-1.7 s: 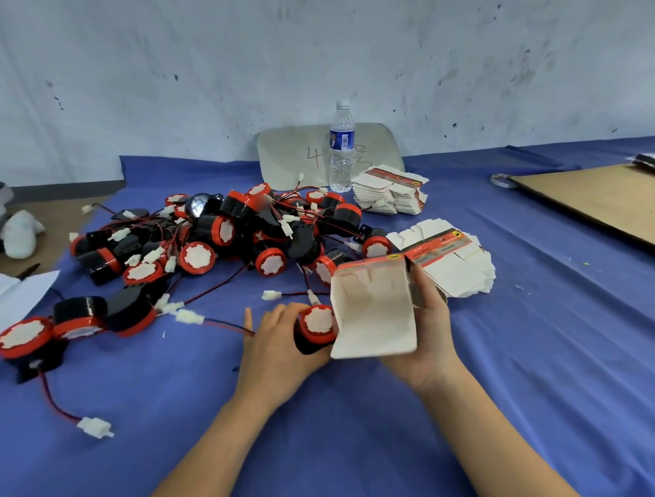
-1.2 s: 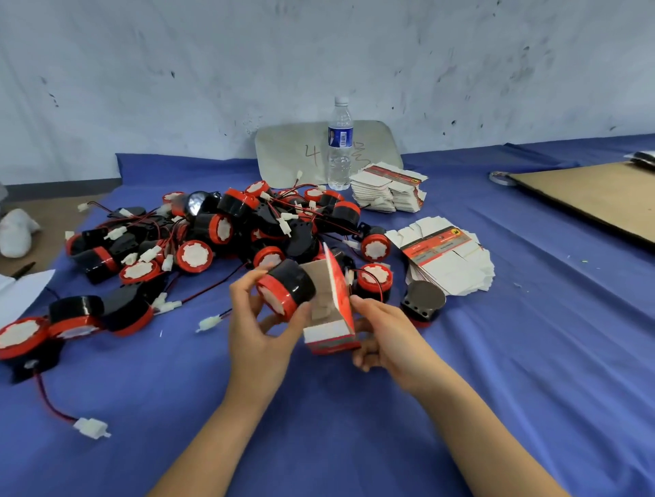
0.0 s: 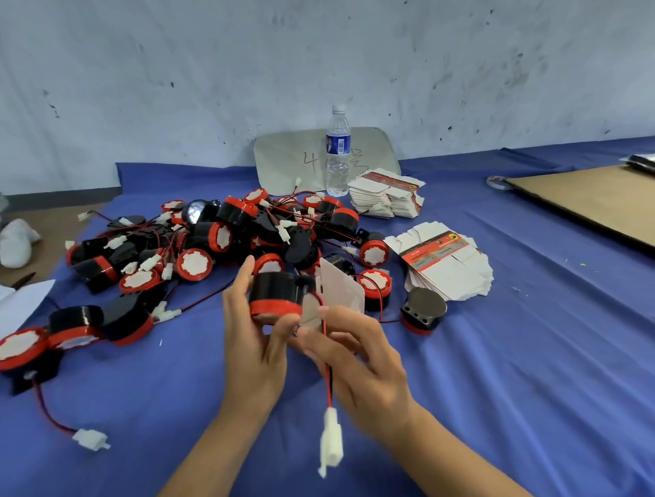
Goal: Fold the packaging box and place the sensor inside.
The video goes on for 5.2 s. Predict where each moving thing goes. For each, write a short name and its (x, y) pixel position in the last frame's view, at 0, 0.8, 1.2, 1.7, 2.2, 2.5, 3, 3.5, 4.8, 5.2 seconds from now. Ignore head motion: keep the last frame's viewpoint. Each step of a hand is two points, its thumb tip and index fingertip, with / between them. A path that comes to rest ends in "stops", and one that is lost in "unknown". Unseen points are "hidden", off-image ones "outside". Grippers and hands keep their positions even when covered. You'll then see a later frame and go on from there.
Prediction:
red and white packaging box: (336, 295) (336, 295) (348, 344) (330, 311) (328, 312) (331, 315) (327, 315) (330, 314) (335, 314) (338, 310)
red and black wired sensor: (276, 297) (323, 304) (344, 304) (333, 324) (321, 325) (326, 325) (326, 324) (331, 324) (336, 324) (339, 319)
left hand: (295, 305)/(255, 255) (305, 327)/(282, 270) (357, 367)/(308, 276) (351, 359)/(298, 274) (331, 334)/(327, 339) (330, 336)/(324, 340) (326, 335)/(333, 329) (330, 335)/(334, 304) (330, 325)/(326, 287) (335, 330)/(324, 283)
right hand: (286, 371)/(277, 356) (315, 321)/(337, 270) (350, 301)/(344, 274) (325, 332)/(336, 324) (354, 296)/(357, 297) (368, 290)/(374, 263) (356, 291)/(349, 272) (352, 312)/(357, 315) (354, 305)/(359, 309) (355, 300)/(351, 301)

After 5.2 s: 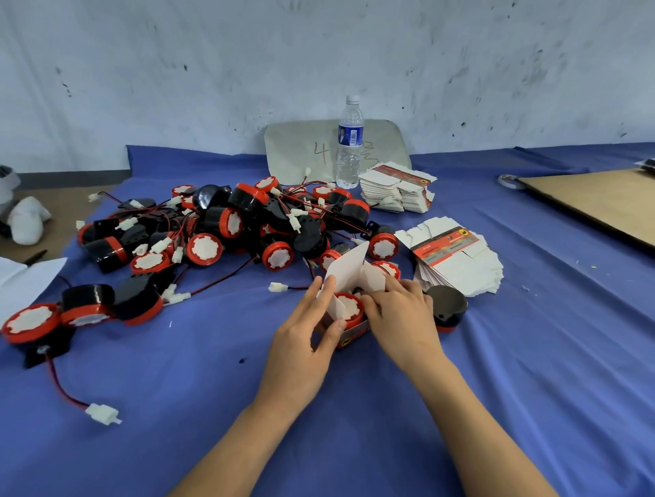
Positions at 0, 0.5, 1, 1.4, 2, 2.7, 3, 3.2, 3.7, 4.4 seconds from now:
red and white packaging box: (350, 299) (334, 308) (346, 340) (352, 349) (341, 341) (346, 316) (349, 316) (346, 319) (342, 319) (334, 312)
red and black wired sensor: (348, 309) (345, 331) (341, 357) hidden hidden hidden hidden hidden hidden hidden
left hand: (345, 319)/(336, 272) (331, 311)/(338, 282) (323, 329)/(361, 330) (332, 339)/(369, 341) (320, 318)/(334, 322) (352, 333)/(354, 310) (351, 332)/(350, 318) (332, 315)/(324, 308) (324, 311)/(321, 294) (303, 312)/(317, 306)
right hand: (365, 291)/(359, 292) (346, 302)/(345, 286) (354, 291)/(344, 274) (361, 283)/(350, 254) (334, 311)/(324, 290) (352, 286)/(344, 267) (351, 295)/(340, 278) (341, 312)/(334, 293) (340, 315)/(335, 296) (332, 324)/(319, 300)

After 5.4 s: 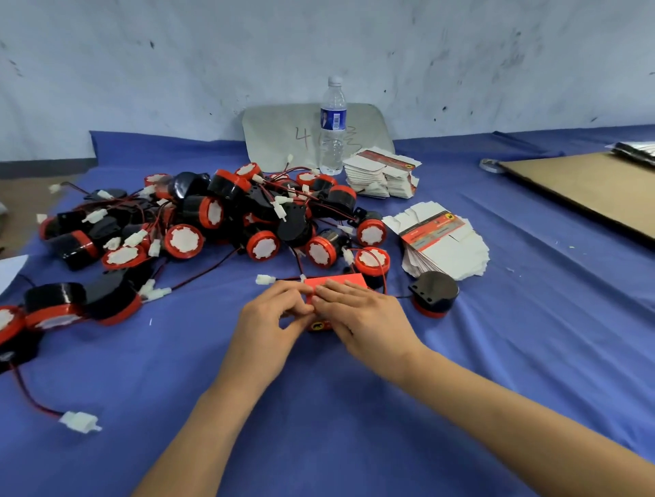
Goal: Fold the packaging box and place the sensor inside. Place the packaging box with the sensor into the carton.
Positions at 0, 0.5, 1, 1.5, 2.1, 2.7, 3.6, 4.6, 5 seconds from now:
red and white packaging box: (334, 297) (330, 301) (370, 305) outside hidden hidden hidden hidden hidden
red and white packaging box: (434, 233) (434, 233) (434, 233) (434, 233) (434, 233) (434, 233) (453, 227) (452, 226) (544, 189)
left hand: (311, 312)/(305, 318) (324, 316)/(316, 298) (351, 332)/(348, 280) (324, 309)/(334, 273) (330, 318)/(348, 284) (333, 313)/(349, 283) (331, 315)/(346, 284) (331, 311)/(349, 285) (328, 312)/(346, 290)
right hand: (329, 316)/(314, 299) (319, 331)/(315, 275) (353, 321)/(375, 278) outside (446, 269)/(485, 249) (440, 268)/(467, 244) (482, 243)/(472, 253) (472, 254)/(464, 246) (527, 246)/(524, 247)

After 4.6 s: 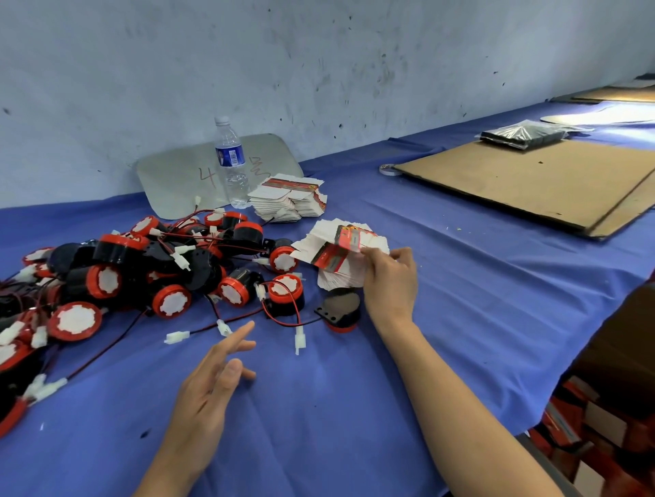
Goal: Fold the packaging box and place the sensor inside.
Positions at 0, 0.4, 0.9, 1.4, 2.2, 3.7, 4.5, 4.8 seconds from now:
red and white packaging box: (350, 238) (408, 192) (238, 299) (222, 331) (263, 348) (248, 345) (254, 354) (259, 350)
left hand: (237, 355)/(253, 323) (236, 356)/(254, 327) (219, 338)/(162, 300) (215, 351)/(151, 309) (233, 359)/(249, 326) (277, 376)/(221, 316) (280, 388)/(221, 305) (276, 373)/(219, 302)
right hand: (371, 259)/(365, 253) (409, 242)/(407, 243) (290, 299)/(275, 274) (273, 328)/(260, 290) (258, 336)/(253, 328) (257, 325)/(231, 324) (263, 340)/(232, 295) (263, 328)/(236, 328)

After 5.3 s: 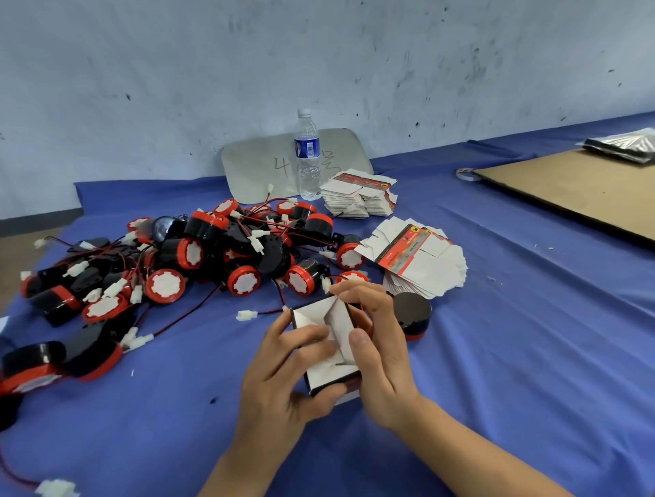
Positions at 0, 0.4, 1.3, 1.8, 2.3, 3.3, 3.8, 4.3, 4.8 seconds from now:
red and white packaging box: (330, 344) (327, 343) (319, 322) (283, 301) (292, 294) (303, 328) (296, 308) stops
red and black wired sensor: (411, 314) (411, 314) (404, 310) (401, 309) (410, 295) (416, 334) (327, 352) (300, 349) (295, 347)
red and black wired sensor: (352, 279) (352, 279) (352, 279) (352, 279) (352, 279) (444, 301) (442, 340) stops
red and black wired sensor: (305, 277) (305, 277) (305, 277) (305, 277) (305, 277) (367, 310) stops
left hand: (344, 365)/(335, 335) (342, 373)/(315, 317) (259, 317)/(278, 316) (284, 325)/(263, 283) (255, 331)/(273, 317) (301, 334)/(282, 293) (355, 378)/(324, 309) (327, 354)/(306, 312) (323, 350)/(300, 309)
right hand: (350, 317)/(339, 291) (352, 316)/(341, 276) (367, 291)/(368, 319) (379, 309)/(381, 298) (436, 268)/(412, 274) (376, 297)/(366, 293) (342, 319)/(329, 318) (406, 305)/(388, 299) (385, 327)/(390, 333)

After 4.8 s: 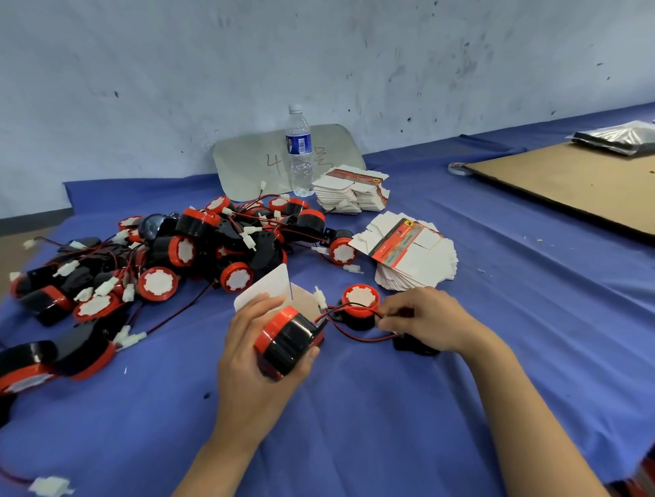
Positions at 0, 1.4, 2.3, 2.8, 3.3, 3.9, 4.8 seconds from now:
red and black wired sensor: (287, 341) (305, 308) stops
red and black wired sensor: (416, 342) (357, 354) (305, 350) (312, 362) (309, 382) (300, 384) (310, 381)
left hand: (314, 343)/(290, 303) (338, 352)/(327, 317) (322, 354)/(305, 320) (314, 337)/(316, 315) (289, 334)/(327, 320) (299, 341)/(333, 371) (293, 347)/(323, 322)
right hand: (376, 320)/(381, 326) (340, 308)/(348, 301) (325, 321)/(314, 322) (317, 318)/(314, 330) (293, 336)/(305, 342) (307, 330)/(326, 359) (337, 303)/(361, 331)

